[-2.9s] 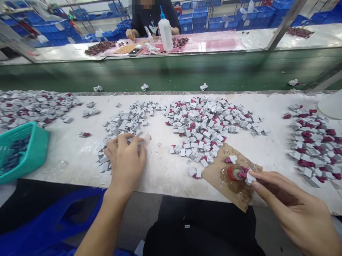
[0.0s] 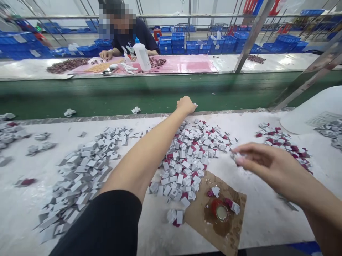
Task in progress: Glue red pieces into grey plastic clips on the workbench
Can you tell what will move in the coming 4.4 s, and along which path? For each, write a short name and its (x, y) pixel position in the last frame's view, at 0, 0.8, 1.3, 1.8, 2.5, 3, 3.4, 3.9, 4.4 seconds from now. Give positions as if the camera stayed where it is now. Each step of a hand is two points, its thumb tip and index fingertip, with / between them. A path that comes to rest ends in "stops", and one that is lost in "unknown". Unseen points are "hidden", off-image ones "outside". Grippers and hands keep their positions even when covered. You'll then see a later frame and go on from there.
grey clip assembly with red insert: (237, 157) outside (248, 240) (244, 239) (237, 226) (240, 230) outside (278, 231) (248, 200)
small grey plastic clip: hidden hidden hidden hidden hidden (143, 211) (223, 210) (247, 205) (232, 191)
right hand: (233, 155)/(232, 155) (218, 243)/(214, 226) (249, 240)/(244, 223) (248, 238)/(242, 226) (240, 225)/(235, 217) (240, 224)/(236, 217) (275, 235)/(271, 215) (272, 221)/(267, 204) (243, 200)/(237, 187)

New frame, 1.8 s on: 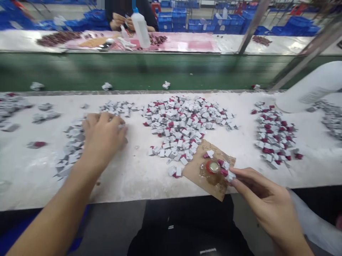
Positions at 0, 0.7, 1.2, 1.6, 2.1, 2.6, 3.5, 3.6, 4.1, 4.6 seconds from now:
grey clip assembly with red insert: (228, 174) (224, 166) (227, 170) (262, 171) (263, 157) (235, 137) (206, 80) (205, 81) (158, 91) (158, 91)
grey clip assembly with red insert: (256, 87) (256, 87) (256, 87) (256, 87) (256, 87) (256, 87) (231, 105) (239, 120) (232, 133) (221, 180)
small grey plastic clip: hidden hidden (147, 161) (213, 152) (233, 149) (222, 138) hidden hidden hidden hidden
right hand: (232, 179)/(228, 173) (227, 172)/(223, 166) (226, 172)/(224, 166) (251, 163)/(250, 153) (251, 158)/(249, 148) (230, 143)/(226, 135) (227, 110)/(226, 108) (236, 123)/(233, 124) (231, 143)/(233, 139) (218, 182)/(218, 173)

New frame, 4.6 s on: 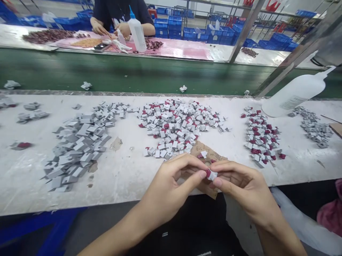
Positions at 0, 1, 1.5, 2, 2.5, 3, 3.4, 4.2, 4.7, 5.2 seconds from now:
grey clip assembly with red insert: (211, 174) (214, 169) (213, 169) (214, 167) (213, 169) (214, 169) (213, 167) (228, 157) (219, 160) (176, 129)
small grey plastic clip: hidden hidden hidden hidden (112, 153) (105, 152) (153, 160) (213, 156) (217, 159) hidden
left hand: (207, 171)/(211, 174) (106, 145)/(95, 138) (98, 144)/(90, 141) (122, 148)/(121, 150) (119, 149)/(118, 143) (114, 149)/(112, 147) (161, 161)/(156, 157) (222, 161)/(218, 155) (224, 163)/(224, 159) (186, 129)/(181, 126)
right hand: (209, 178)/(209, 170) (219, 174)/(214, 171) (220, 177)/(216, 171) (219, 172)/(213, 170) (220, 174)/(214, 172) (219, 173)/(214, 171) (219, 171)/(213, 170) (234, 161)/(230, 154) (224, 162)/(224, 158) (193, 96)/(186, 95)

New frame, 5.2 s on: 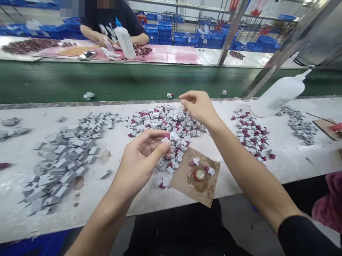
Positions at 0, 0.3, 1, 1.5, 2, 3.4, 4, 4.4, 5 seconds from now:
grey clip assembly with red insert: (166, 138) (154, 120) (168, 94) (74, 88) stops
grey clip assembly with red insert: (170, 95) (162, 94) (219, 86) (202, 88) (152, 177) (209, 167) (216, 150) (205, 152) (144, 99)
grey clip assembly with red insert: (224, 92) (224, 92) (224, 92) (224, 92) (224, 92) (224, 92) (224, 92) (224, 92) (158, 95)
small grey plastic clip: hidden hidden hidden hidden hidden (168, 167) (198, 157) (198, 159) hidden
left hand: (174, 140)/(169, 136) (158, 118)/(152, 115) (171, 88)/(168, 90) (173, 93)/(173, 92) (168, 176)/(173, 177) (172, 168)/(169, 165) (203, 159)/(204, 156) (204, 162)/(205, 159) (145, 107)/(143, 106)
right hand: (182, 103)/(176, 102) (155, 94)/(157, 91) (210, 104)/(209, 107) (202, 109)/(201, 112) (166, 183)/(169, 176) (211, 177)/(206, 173) (214, 162)/(212, 152) (207, 164)/(203, 155) (156, 93)/(154, 89)

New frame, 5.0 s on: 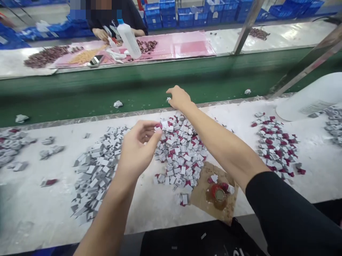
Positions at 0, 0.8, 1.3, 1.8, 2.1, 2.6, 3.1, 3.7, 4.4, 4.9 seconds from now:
grey clip assembly with red insert: (162, 127) (157, 114) stops
grey clip assembly with red insert: (169, 100) (252, 199) (241, 198) (232, 193) (226, 192) (231, 193) (228, 173) (221, 179) (179, 105) (184, 101)
grey clip assembly with red insert: (247, 92) (247, 92) (247, 92) (247, 92) (247, 92) (247, 92) (247, 92) (247, 92) (182, 100) (236, 146)
small grey plastic clip: hidden hidden hidden (134, 174) (140, 177) (151, 184) (213, 177) (216, 179) hidden hidden
left hand: (162, 130)/(160, 126) (142, 126)/(145, 123) (123, 172)/(121, 172) (136, 175)/(134, 174) (148, 186)/(153, 182) (158, 185)/(150, 180) (222, 182)/(217, 170) (229, 187)/(214, 170) (178, 107)/(175, 103) (190, 98)/(185, 96)
right hand: (168, 101)/(166, 97) (247, 204)/(248, 195) (241, 210)/(241, 202) (240, 205)/(235, 199) (235, 202)/(229, 197) (237, 200)/(234, 195) (237, 181)/(233, 171) (226, 182)/(221, 175) (179, 92)/(179, 91) (227, 147)/(228, 142)

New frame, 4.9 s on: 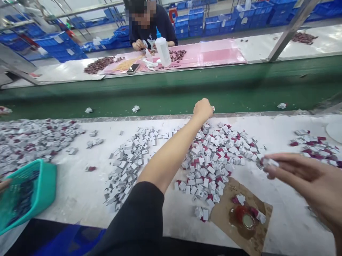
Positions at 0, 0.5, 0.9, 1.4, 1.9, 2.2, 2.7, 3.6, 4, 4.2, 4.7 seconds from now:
grey clip assembly with red insert: (213, 109) (211, 124) stops
grey clip assembly with red insert: (269, 164) (280, 225) (275, 231) (266, 227) (303, 227) (293, 221) (259, 198) (225, 127) (219, 115) stops
grey clip assembly with red insert: (282, 106) (282, 106) (282, 106) (282, 106) (282, 106) (282, 106) (282, 106) (287, 192) (281, 205) (286, 206) (264, 225)
small grey plastic clip: hidden hidden hidden (193, 172) (256, 199) (261, 201) (235, 185) hidden hidden hidden hidden
left hand: (217, 106)/(212, 103) (153, 147)/(147, 150) (156, 149)/(152, 151) (196, 173)/(190, 167) (267, 209)/(261, 198) (271, 209)/(264, 198) (241, 192)/(239, 181) unknown
right hand: (265, 167)/(264, 160) (281, 229)/(280, 220) (276, 235)/(270, 225) (269, 231)/(259, 222) (293, 224)/(300, 215) (278, 215)/(285, 206) (246, 186)/(237, 175) (285, 195)/(282, 189) (287, 214)/(281, 202) (291, 216)/(287, 208) (277, 238)/(274, 232)

